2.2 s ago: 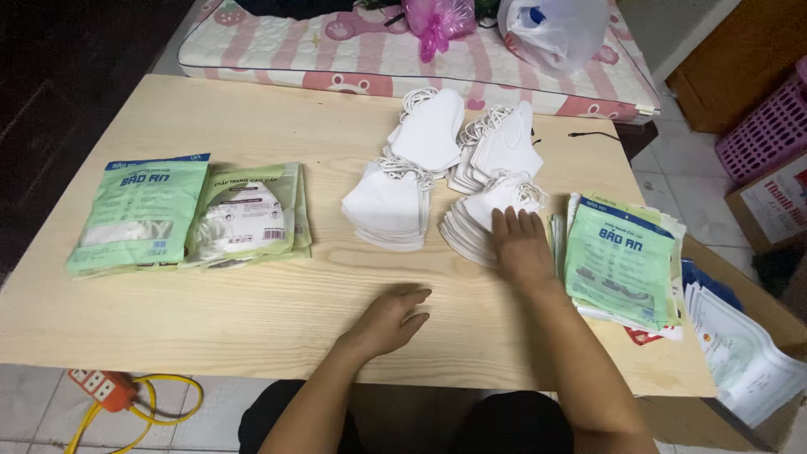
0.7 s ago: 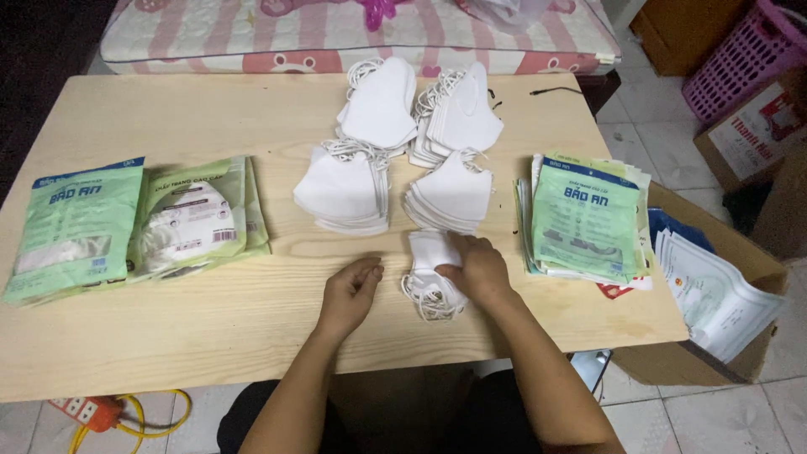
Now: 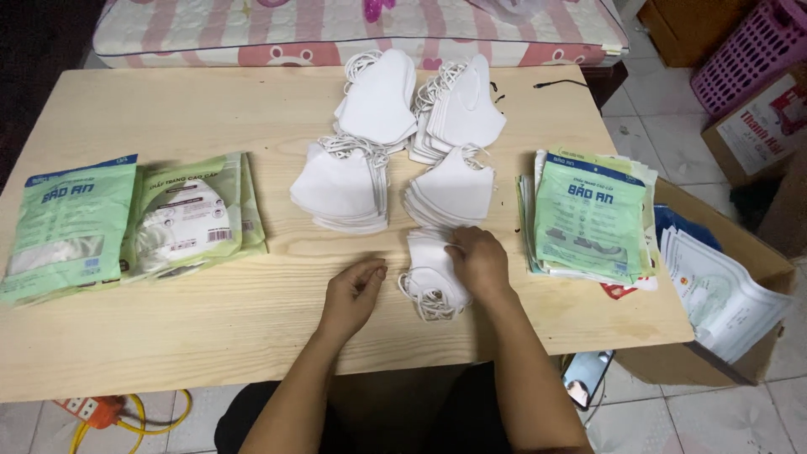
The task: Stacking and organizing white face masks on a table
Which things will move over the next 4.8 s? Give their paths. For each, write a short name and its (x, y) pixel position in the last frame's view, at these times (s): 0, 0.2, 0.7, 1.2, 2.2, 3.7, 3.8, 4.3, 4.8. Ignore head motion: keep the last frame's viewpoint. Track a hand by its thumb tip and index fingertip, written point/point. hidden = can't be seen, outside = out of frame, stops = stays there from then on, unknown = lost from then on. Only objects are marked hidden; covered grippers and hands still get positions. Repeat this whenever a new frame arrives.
stack of white masks: hidden hidden (371, 276) (368, 275) (359, 268) (368, 280) (367, 280) (371, 291) (382, 300)
left hand: (380, 271)/(385, 262) (375, 267)/(382, 259) (345, 262)/(358, 254) (336, 258)/(349, 249) (336, 263)/(350, 254) (337, 263)/(352, 256) (336, 263)/(351, 255) (345, 268)/(357, 260) (358, 278)/(375, 278)
right hand: (450, 251)/(453, 241) (451, 243)/(448, 237) (434, 249)/(444, 237) (439, 255)/(445, 241) (462, 251)/(465, 243) (444, 260)/(453, 237) (444, 263)/(452, 239) (446, 259)/(452, 241) (404, 288)/(404, 278)

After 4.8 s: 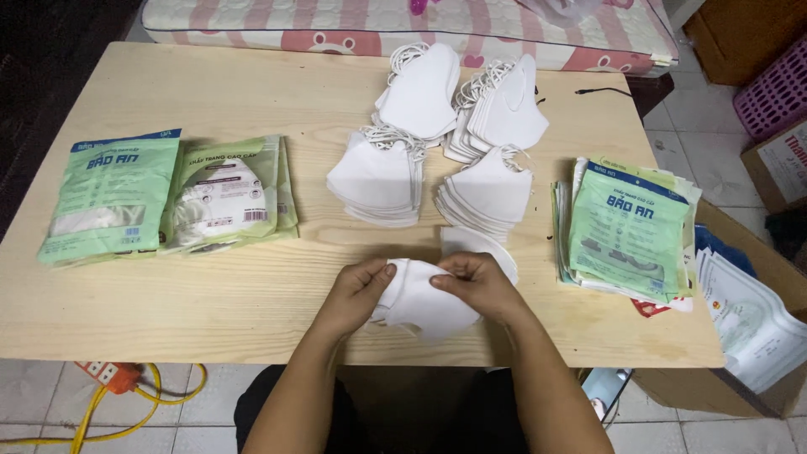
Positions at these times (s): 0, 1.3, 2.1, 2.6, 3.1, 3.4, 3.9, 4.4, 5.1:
small pile of white masks: (479, 252) (479, 252) (479, 252) (479, 252) (479, 252) (479, 252) (479, 252) (473, 270) (471, 252)
stack of white masks: (411, 295) (395, 287) (391, 278) (409, 298) (410, 295) (401, 283) (415, 295) (388, 275) (384, 272)
white face mask: hidden hidden (468, 294) (422, 307) hidden hidden hidden hidden hidden
left hand: (390, 271)/(407, 272) (369, 258)/(379, 249) (356, 250)/(363, 234) (384, 269)/(397, 257) (388, 263)/(401, 259) (383, 263)/(394, 255) (392, 263)/(405, 256) (370, 256)/(373, 240) (357, 247)/(360, 234)
right hand: (433, 286)/(434, 275) (475, 259)/(481, 239) (486, 280)/(490, 271) (436, 282)/(436, 272) (430, 271)/(431, 263) (450, 258)/(451, 247) (433, 273)/(434, 266) (473, 256)/(487, 241) (477, 256)/(490, 223)

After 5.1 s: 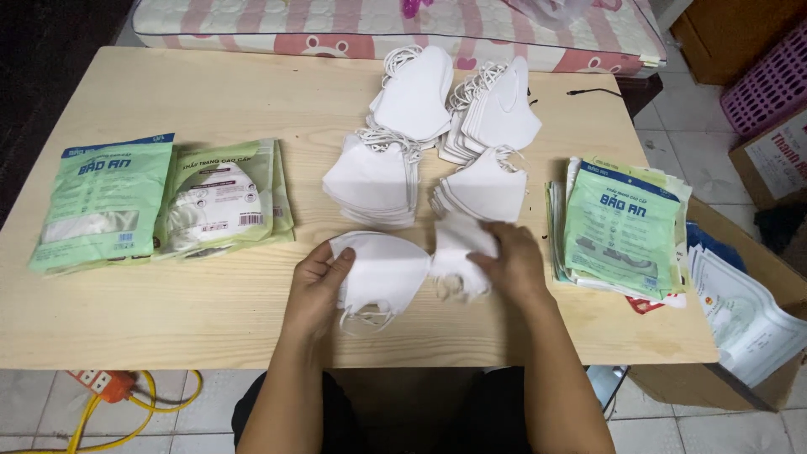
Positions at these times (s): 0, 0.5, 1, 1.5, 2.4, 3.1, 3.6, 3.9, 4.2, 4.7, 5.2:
small pile of white masks: (464, 252) (469, 238) (485, 231) stops
stack of white masks: (378, 274) (409, 289) (404, 283) (414, 288) (408, 289) (411, 296) (417, 292) (421, 297) stops
white face mask: hidden (472, 234) (477, 243) (423, 288) hidden hidden hidden hidden hidden hidden hidden
left hand: (351, 250)/(354, 236) (390, 267)/(396, 259) (387, 264)/(395, 258) (392, 258)/(402, 252) (390, 260)/(401, 253) (401, 270)/(410, 261) (397, 264)/(407, 258) (404, 266)/(414, 261) (400, 263)/(412, 257) (400, 266)/(413, 263) (399, 264)/(410, 256)
right hand: (471, 256)/(483, 223) (486, 234)/(492, 217) (503, 232)/(509, 222) (440, 266)/(440, 255) (425, 265)/(426, 253) (429, 273)/(430, 264) (446, 264)/(444, 255) (433, 275)/(431, 257) (429, 269)/(430, 257) (428, 272)/(430, 265) (433, 282)/(434, 270)

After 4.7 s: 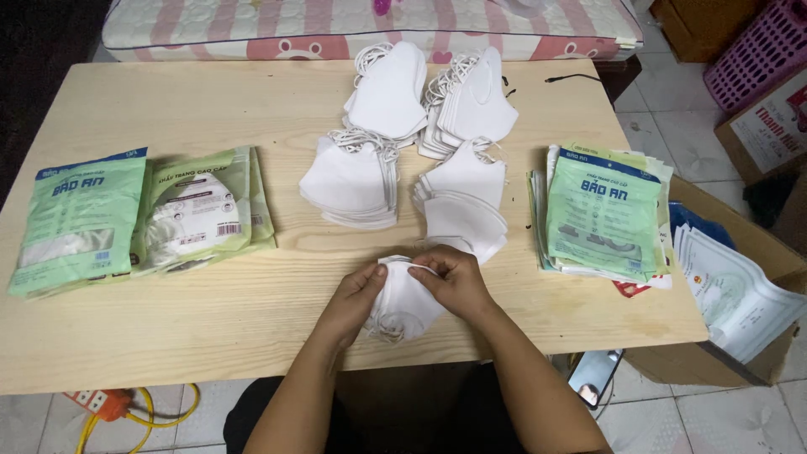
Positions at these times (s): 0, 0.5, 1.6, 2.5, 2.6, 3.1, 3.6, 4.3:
stack of white masks: (405, 298) (408, 298) (402, 288) (400, 288) (400, 288) (385, 286) (401, 284) (402, 285)
white face mask: hidden hidden hidden (456, 232) (456, 231) (432, 267) (408, 286) hidden
left hand: (383, 267)/(397, 263) (382, 266)/(393, 256) (378, 269)/(383, 253) stops
right hand: (410, 272)/(412, 265) (417, 281)/(417, 269) (469, 233)/(471, 225) (480, 223)/(482, 217) (481, 219)/(482, 216) (452, 250)/(456, 239) (424, 260)/(425, 254) (468, 236)/(479, 213)

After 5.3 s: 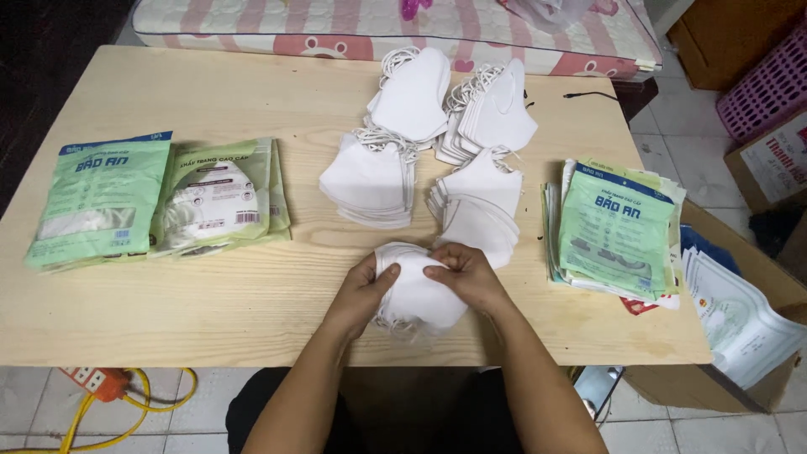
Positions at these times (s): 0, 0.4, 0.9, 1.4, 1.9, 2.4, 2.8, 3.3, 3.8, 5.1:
stack of white masks: (417, 289) (419, 297) (415, 293) (415, 292) (410, 291) (394, 278) (403, 294) (399, 275) (403, 277) (404, 281)
white face mask: hidden hidden (473, 238) (473, 235) (444, 289) hidden hidden hidden hidden hidden
left hand: (399, 263)/(404, 255) (404, 276)/(407, 261) (399, 271)/(400, 256) (400, 272)/(400, 256) (401, 267)/(401, 252) (377, 258)/(351, 227) (369, 252)/(378, 243) (351, 237)/(359, 232) (351, 244)/(371, 233) (390, 252)/(392, 245)
right hand: (427, 270)/(431, 260) (477, 234)/(485, 224) (484, 234)/(494, 229) (500, 222)/(499, 213) (458, 263)/(455, 246) (437, 271)/(415, 251) (413, 294)/(412, 273) (403, 311)/(413, 258) (406, 294)/(413, 265) (411, 278)/(431, 248)

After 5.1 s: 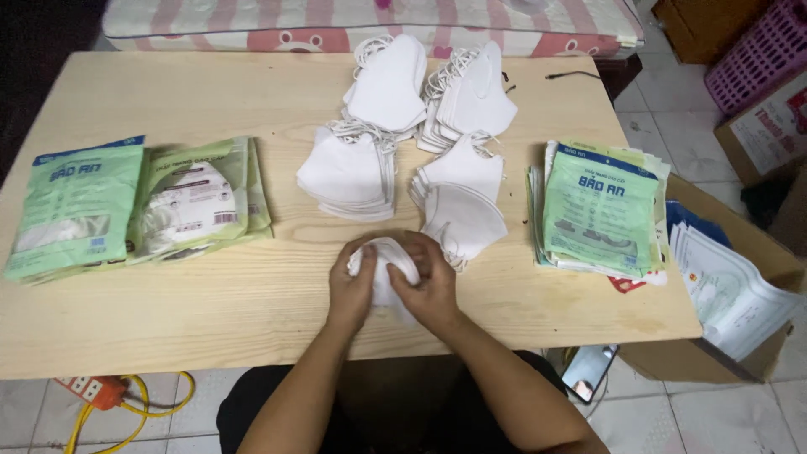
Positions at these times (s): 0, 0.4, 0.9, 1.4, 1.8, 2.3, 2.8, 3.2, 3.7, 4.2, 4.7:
stack of white masks: (385, 270) (371, 287) (373, 289) (370, 291) (371, 289) (366, 291) (353, 296) (357, 294) (346, 294) (368, 294) (371, 288)
left hand: (369, 242)/(372, 235) (339, 235)/(360, 249) (341, 236)/(362, 254) (344, 232)/(364, 255) (342, 233)/(361, 254) (345, 235)/(365, 254) (352, 237)/(374, 251) (357, 239)/(382, 245) (355, 245)/(378, 248) (352, 238)/(365, 261) (345, 234)/(363, 252)
right hand: (390, 266)/(408, 235) (393, 274)/(392, 245) (388, 283)/(385, 251) (396, 270)/(384, 264) (398, 279)/(393, 253) (397, 274)/(389, 268) (390, 283)/(385, 263) (383, 282)/(396, 240) (388, 293)/(391, 231) (388, 291)/(392, 240) (404, 275)/(390, 259)

